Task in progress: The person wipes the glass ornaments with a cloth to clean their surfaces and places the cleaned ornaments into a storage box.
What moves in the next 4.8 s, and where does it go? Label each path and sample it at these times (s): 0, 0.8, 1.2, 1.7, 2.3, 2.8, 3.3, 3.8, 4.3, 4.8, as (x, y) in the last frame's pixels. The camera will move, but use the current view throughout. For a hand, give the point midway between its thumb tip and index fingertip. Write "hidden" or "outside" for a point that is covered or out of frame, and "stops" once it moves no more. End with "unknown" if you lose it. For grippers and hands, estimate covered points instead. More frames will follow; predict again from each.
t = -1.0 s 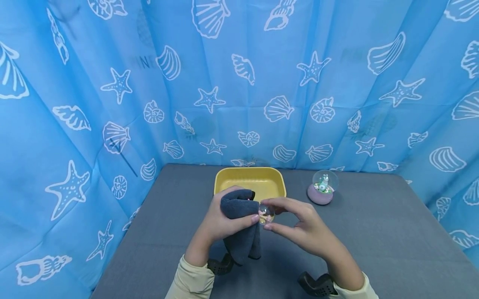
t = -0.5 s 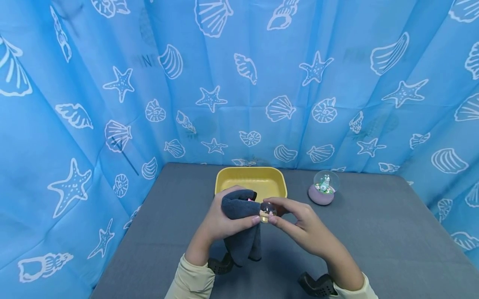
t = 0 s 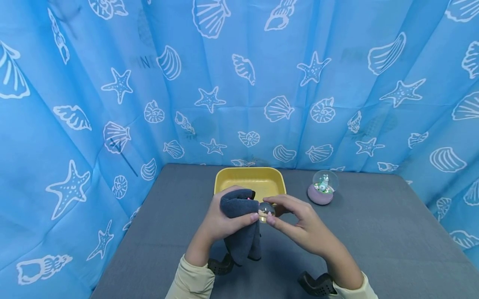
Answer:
dark gray cloth: (241, 223) (241, 223) (240, 223) (242, 224) (221, 213) (210, 211) (209, 208) (213, 206) stops
small snow globe with bright pink base: (262, 211) (263, 212) (262, 212) (264, 211) (278, 201) (268, 198) (253, 187) (255, 188) (255, 191) (253, 193)
left hand: (259, 205) (260, 204) (259, 205) (261, 209) (234, 197) (223, 194) (221, 190) (224, 190) stops
right hand: (271, 210) (270, 216) (269, 213) (277, 211) (290, 201) (280, 195) (259, 183) (258, 188) stops

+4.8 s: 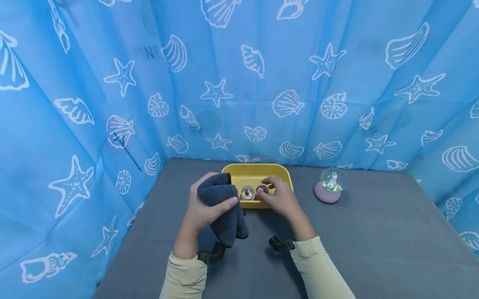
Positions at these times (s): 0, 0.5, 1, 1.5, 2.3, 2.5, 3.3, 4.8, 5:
large snow globe with lilac base: (329, 185) (329, 185) (329, 185) (329, 185) (329, 185) (329, 185) (330, 186) (324, 169) (317, 173)
left hand: (236, 190) (238, 190) (240, 191) (240, 191) (240, 192) (241, 191) (241, 192) (244, 193) (245, 193)
right hand: (265, 186) (286, 173) (314, 169) (331, 165) (336, 172) (337, 174) (339, 182) (333, 174) (328, 173)

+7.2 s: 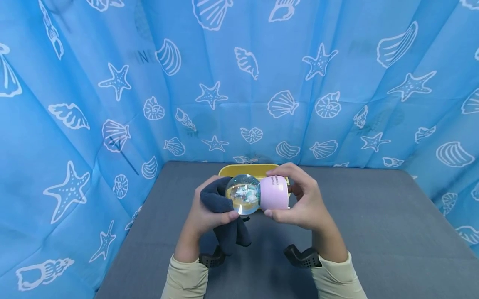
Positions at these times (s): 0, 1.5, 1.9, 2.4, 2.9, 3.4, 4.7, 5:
large snow globe with lilac base: (257, 194) (252, 201) (251, 198) (246, 198) (247, 197) (246, 193) stops
right hand: (273, 192) (261, 204) (262, 199) (258, 201) (260, 201) (259, 195) stops

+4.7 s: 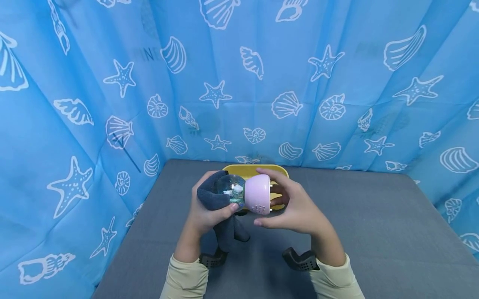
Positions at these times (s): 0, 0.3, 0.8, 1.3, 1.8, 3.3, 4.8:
dark gray cloth: (222, 208) (223, 209) (224, 210) (228, 211) (229, 211) (224, 209) (232, 212)

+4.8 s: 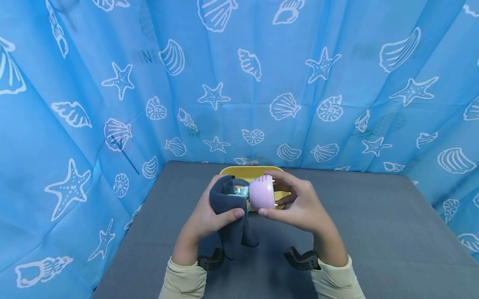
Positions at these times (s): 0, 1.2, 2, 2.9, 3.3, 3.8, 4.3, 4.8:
dark gray cloth: (231, 213) (227, 212) (228, 214) (224, 215) (229, 216) (224, 214) (221, 212) (215, 207)
large snow globe with lilac base: (249, 193) (245, 194) (248, 199) (245, 199) (249, 200) (244, 198) (241, 198) (233, 195)
left hand: (242, 193) (239, 190) (242, 193) (240, 194) (245, 196) (238, 193) (235, 190) (226, 185)
right hand: (268, 192) (265, 192) (265, 201) (262, 200) (266, 195) (263, 198) (258, 199) (248, 201)

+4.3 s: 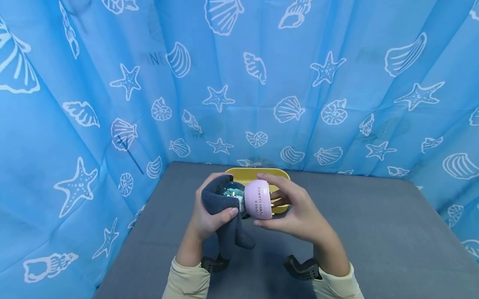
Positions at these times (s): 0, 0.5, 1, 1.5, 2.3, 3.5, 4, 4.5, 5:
dark gray cloth: (225, 213) (219, 207) (221, 205) (223, 205) (222, 204) (222, 204) (220, 204) stops
large snow globe with lilac base: (245, 199) (237, 196) (237, 195) (240, 194) (237, 195) stops
left hand: (239, 191) (231, 186) (229, 184) (231, 184) (228, 184) stops
right hand: (262, 200) (252, 202) (250, 200) (256, 190) (251, 203) (255, 197) (252, 200) stops

